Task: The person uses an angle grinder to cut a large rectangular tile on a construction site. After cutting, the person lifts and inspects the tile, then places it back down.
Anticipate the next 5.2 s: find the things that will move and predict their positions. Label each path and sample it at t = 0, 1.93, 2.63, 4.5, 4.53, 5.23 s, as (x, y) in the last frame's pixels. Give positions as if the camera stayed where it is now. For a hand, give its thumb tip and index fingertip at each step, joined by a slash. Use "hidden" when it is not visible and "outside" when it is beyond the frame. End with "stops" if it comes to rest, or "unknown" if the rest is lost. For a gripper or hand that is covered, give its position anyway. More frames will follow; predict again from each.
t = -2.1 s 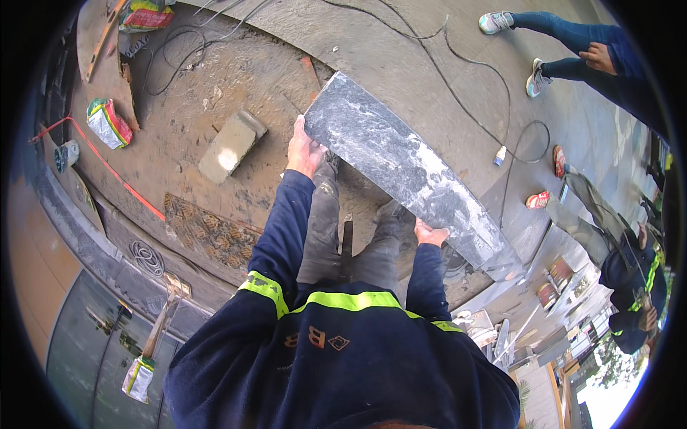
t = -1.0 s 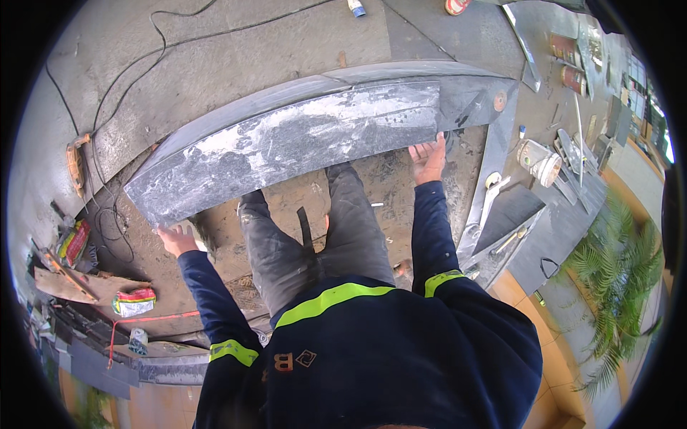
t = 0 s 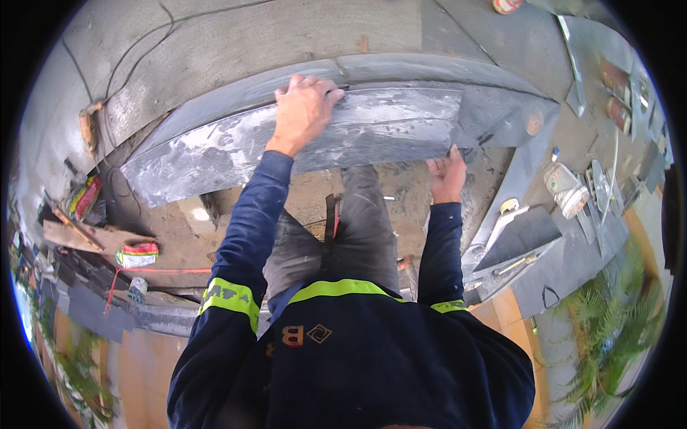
long dusty gray stone tile: (298, 134) (165, 207) (271, 122) (256, 118) (255, 117) (206, 150)
left hand: (345, 96)/(336, 91) (202, 208)/(218, 187) (185, 193)/(198, 180) (165, 185)/(172, 176) (166, 184)/(172, 175) (156, 193)/(168, 179)
right hand: (455, 148)/(449, 149) (179, 258)/(180, 235) (387, 140)/(394, 137) (482, 68)/(494, 78) (477, 64)/(493, 72) (223, 132)/(216, 97)

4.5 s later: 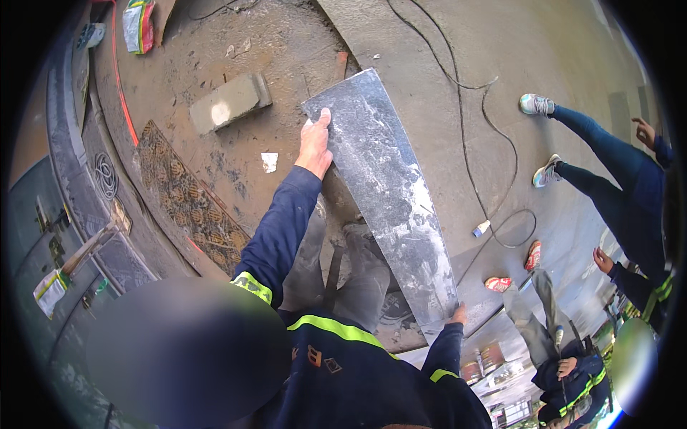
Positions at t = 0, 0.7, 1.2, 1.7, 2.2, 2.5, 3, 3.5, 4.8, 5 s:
long dusty gray stone tile: (392, 188) (390, 178) (392, 186) (391, 216) (402, 241) (407, 249) (412, 257) (410, 258) (369, 200) (370, 200)
left hand: (326, 110)/(327, 110) (316, 98)/(327, 109) (307, 101)/(309, 124) (316, 191)/(318, 189) (437, 254)/(447, 246) (438, 263)/(446, 256) (440, 271)/(446, 266) (440, 271)/(445, 266) (289, 88)/(282, 85) (291, 87)/(286, 87)
right hand: (464, 299)/(461, 306) (412, 198)/(437, 184) (400, 200)/(428, 187) (381, 296)/(392, 299) (427, 319)/(424, 316) stops

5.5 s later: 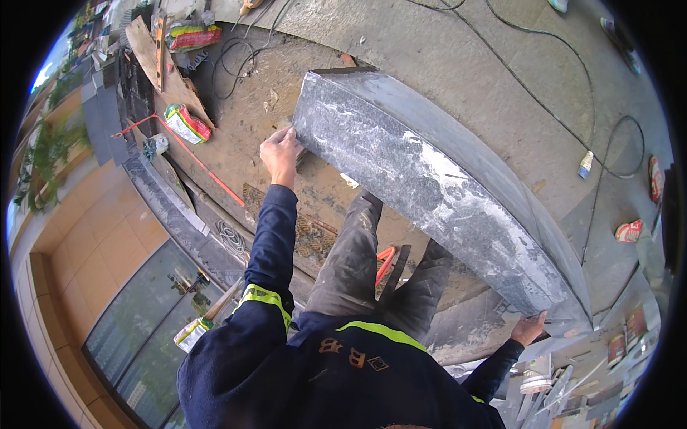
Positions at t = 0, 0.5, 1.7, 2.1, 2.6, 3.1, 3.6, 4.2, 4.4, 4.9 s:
long dusty gray stone tile: (427, 184) (434, 199) (493, 229) (493, 205) (496, 199) stops
L-shaped metal square ruler: (490, 367) (490, 367) (490, 367) (490, 367) (490, 367) (490, 367) (490, 367) (485, 362) (485, 362) (494, 344)
left hand: (292, 129)/(290, 129) (286, 127)/(286, 128) (530, 223)/(556, 217) (512, 248)/(537, 234) (402, 260)/(415, 270) (517, 264)/(539, 269) (553, 168)/(561, 135) (529, 215)/(536, 175) (529, 227)/(534, 187) (546, 226)/(544, 196)
right hand: (547, 313)/(542, 304) (522, 315)/(538, 307) (536, 306)/(537, 298) (472, 298)/(472, 292) (379, 258)/(381, 252) (351, 266)/(353, 262) (388, 290)/(388, 283) (492, 355)/(495, 349) (490, 355)/(491, 354) (474, 334)/(481, 326)

